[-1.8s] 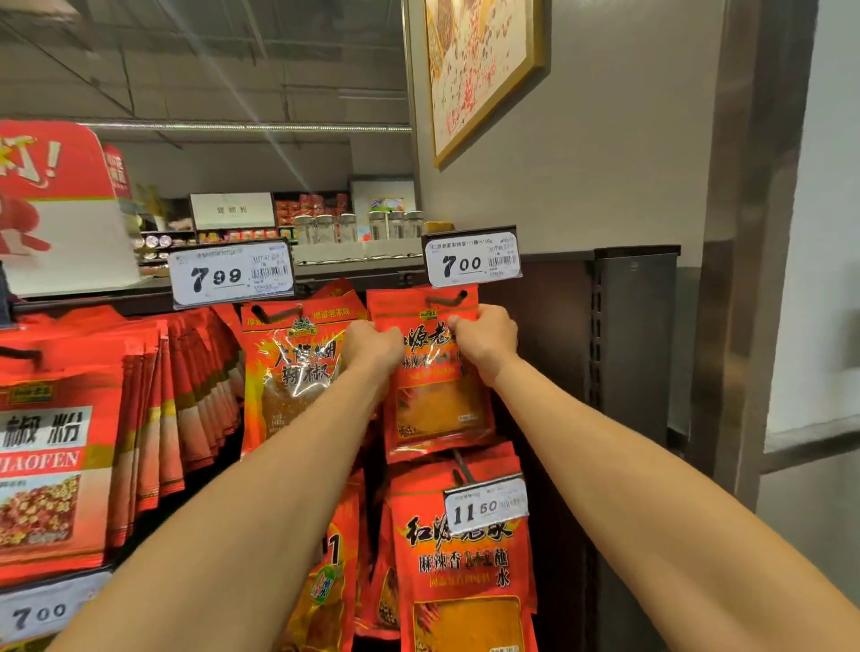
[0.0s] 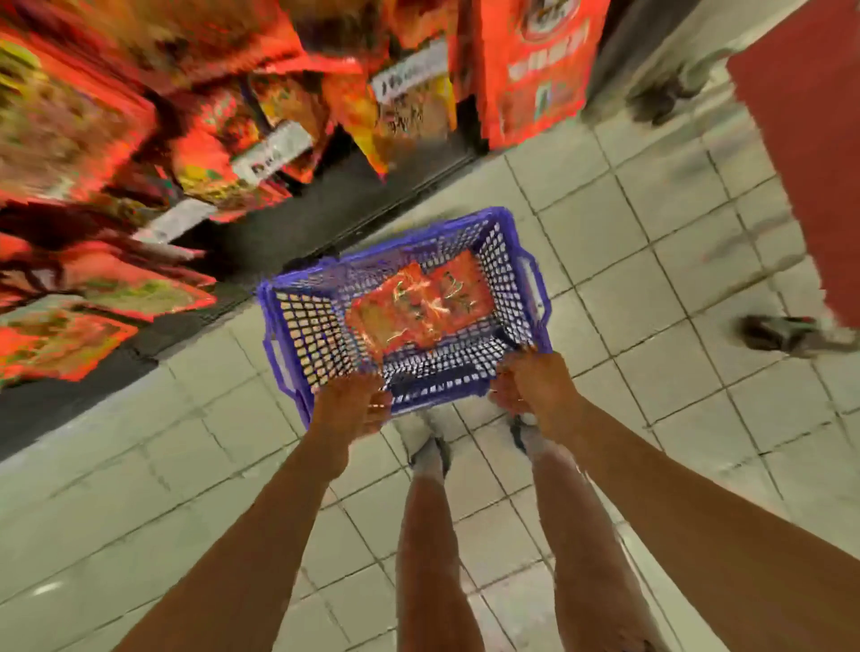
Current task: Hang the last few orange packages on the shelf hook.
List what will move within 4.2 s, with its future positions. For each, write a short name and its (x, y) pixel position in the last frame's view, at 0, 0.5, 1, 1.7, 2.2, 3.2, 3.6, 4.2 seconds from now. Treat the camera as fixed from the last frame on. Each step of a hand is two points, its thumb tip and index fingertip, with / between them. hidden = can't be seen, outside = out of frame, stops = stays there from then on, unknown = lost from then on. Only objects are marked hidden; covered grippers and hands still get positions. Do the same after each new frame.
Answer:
orange spice package: (457, 292) (457, 292) (453, 290) (515, 306) hidden hidden hidden hidden
orange spice package: (392, 313) (392, 313) (413, 325) (431, 321) hidden hidden hidden hidden
left hand: (378, 380)/(384, 385) (383, 334)/(382, 327) (402, 319)/(393, 319) (406, 314)/(412, 323) unknown

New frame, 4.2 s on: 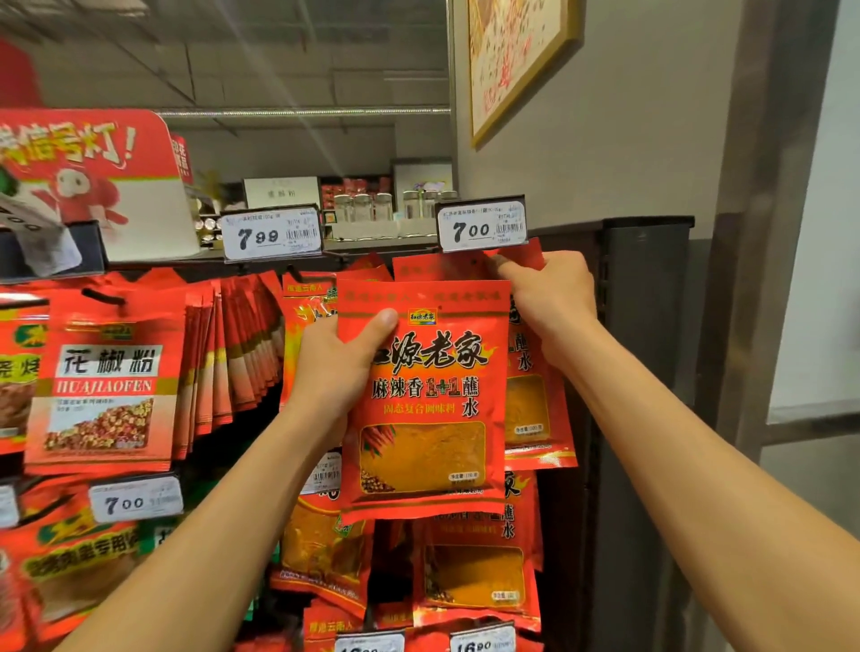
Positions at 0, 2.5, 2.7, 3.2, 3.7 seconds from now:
orange spice package: (527, 363) (416, 251) stops
orange spice package: (423, 399) (445, 385) (466, 371) (472, 363) (470, 370)
left hand: (392, 312)/(392, 320) (419, 307)/(420, 314) (444, 286)/(446, 299) (454, 257)/(446, 282) (438, 292)/(436, 300)
right hand: (491, 250)/(498, 285) (516, 261)/(493, 266) (522, 259)/(497, 281) (494, 263)/(496, 278) (479, 287)/(483, 290)

